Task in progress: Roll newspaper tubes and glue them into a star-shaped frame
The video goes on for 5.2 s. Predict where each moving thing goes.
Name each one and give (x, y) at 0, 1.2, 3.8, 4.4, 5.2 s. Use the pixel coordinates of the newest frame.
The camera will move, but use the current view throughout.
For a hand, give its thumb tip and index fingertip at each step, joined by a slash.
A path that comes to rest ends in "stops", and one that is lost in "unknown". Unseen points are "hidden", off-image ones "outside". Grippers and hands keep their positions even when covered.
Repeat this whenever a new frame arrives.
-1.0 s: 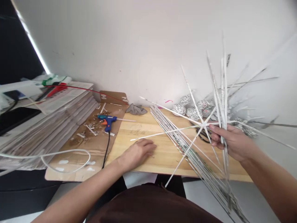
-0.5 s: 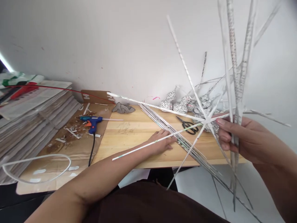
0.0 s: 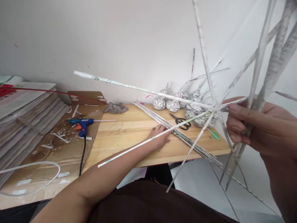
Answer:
star-shaped newspaper tube frame: (214, 109) (123, 133) (123, 136) (121, 136) (111, 129)
small bunch of newspaper tubes: (255, 99) (137, 149) (188, 123) (183, 128) (183, 128)
large pile of newspaper tubes: (179, 133) (169, 135) stops
left hand: (170, 140)/(173, 129) (85, 150)/(88, 142) (85, 153)/(88, 147) (82, 153)/(87, 148) (79, 142)/(101, 138)
right hand: (223, 109)/(218, 109) (126, 131)/(126, 135) (177, 121)/(177, 119) (133, 138)/(134, 134) (132, 131)/(130, 131)

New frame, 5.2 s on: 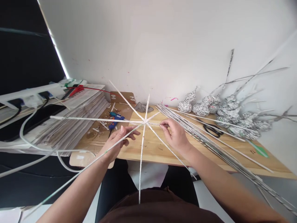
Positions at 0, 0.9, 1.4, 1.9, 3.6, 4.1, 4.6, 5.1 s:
star-shaped newspaper tube frame: (145, 122) (151, 116) (147, 114) (146, 116) (150, 117) (152, 120) (154, 121) (155, 122)
small bunch of newspaper tubes: (218, 131) (218, 131) (218, 131) (218, 124) (214, 103) (228, 110) (194, 113) (196, 117)
left hand: (125, 127)/(137, 128) (153, 115)/(151, 118) (150, 114)/(148, 114) (149, 115)/(147, 114) (152, 116)/(151, 115) (155, 119)/(154, 118) (156, 120)/(154, 114) (155, 121)/(154, 115)
right hand: (163, 126)/(161, 126) (158, 112)/(156, 109) (191, 109)/(190, 109) (202, 125)/(202, 128) (192, 97)/(190, 99) (205, 94)/(202, 91) (169, 114)/(164, 113) (168, 116)/(165, 115)

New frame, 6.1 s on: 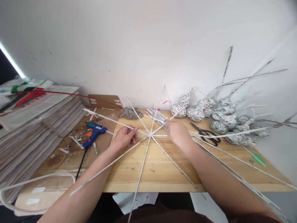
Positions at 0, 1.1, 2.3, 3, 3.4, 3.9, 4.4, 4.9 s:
small bunch of newspaper tubes: (207, 139) (187, 140) (186, 144) (189, 144) (188, 141) (187, 147) (191, 147) (189, 149)
left hand: (139, 128)/(138, 130) (136, 126)/(135, 124) (138, 127)/(138, 127) (137, 125)/(138, 128) (139, 127)/(138, 129) (142, 131)/(141, 133) (142, 131)/(143, 130) (137, 127)/(139, 126)
right hand: (170, 125)/(168, 126) (155, 132)/(156, 136) (152, 133)/(149, 134) (152, 133)/(147, 131) (152, 133)/(148, 130) (148, 136)/(144, 134) (148, 133)/(144, 129) (142, 130)/(139, 129)

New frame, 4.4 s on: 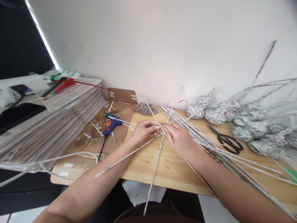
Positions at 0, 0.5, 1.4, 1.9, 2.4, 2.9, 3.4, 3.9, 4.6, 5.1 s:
small bunch of newspaper tubes: (213, 150) (212, 151) (223, 139) (226, 130) (228, 128) (237, 139) (234, 141) (234, 153) stops
left hand: (160, 127)/(160, 126) (156, 123)/(157, 122) (158, 129)/(158, 130) (160, 136)/(161, 130) (162, 137)/(163, 134) (162, 138)/(162, 136) (154, 144)/(157, 141) (157, 144)/(160, 140) (157, 141)/(160, 138) (156, 140)/(161, 137)
right hand: (165, 130)/(160, 125) (160, 126)/(155, 125) (166, 128)/(166, 130) (170, 128)/(169, 130) (171, 130)/(171, 133) (171, 130)/(168, 131) (168, 131)/(164, 132) (169, 134)/(166, 135) (170, 136)/(166, 137) (170, 138)/(166, 138)

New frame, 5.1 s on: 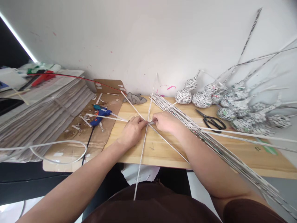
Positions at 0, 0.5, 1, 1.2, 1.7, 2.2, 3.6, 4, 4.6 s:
small bunch of newspaper tubes: (213, 132) (206, 132) (201, 133) (202, 137) (204, 138) (212, 143) (213, 142) (215, 142) (209, 139)
blue hot glue gun: (101, 113) (101, 113) (101, 113) (100, 113) (90, 106) (92, 81) (158, 100) (172, 100) (164, 110)
left hand: (143, 126)/(149, 123) (145, 127)/(149, 124) (130, 123)/(131, 123) (98, 123)/(93, 123) (90, 116)/(82, 118) (87, 95)/(91, 103) (149, 122)/(149, 119) (151, 127)/(153, 126) (151, 129)/(152, 127)
right hand: (157, 123)/(154, 124) (155, 121)/(150, 123) (154, 121)/(149, 124) (154, 122)/(149, 124) (153, 122)/(149, 124) (153, 122)/(150, 124) (150, 106)/(148, 109) (164, 108)/(166, 112) (160, 115)/(165, 120)

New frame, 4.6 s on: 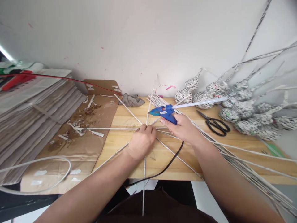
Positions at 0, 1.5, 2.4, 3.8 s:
blue hot glue gun: (165, 113) (160, 120) stops
right hand: (161, 120)/(166, 125) (159, 126)/(166, 132) (159, 125)/(169, 133) (158, 127)/(168, 134)

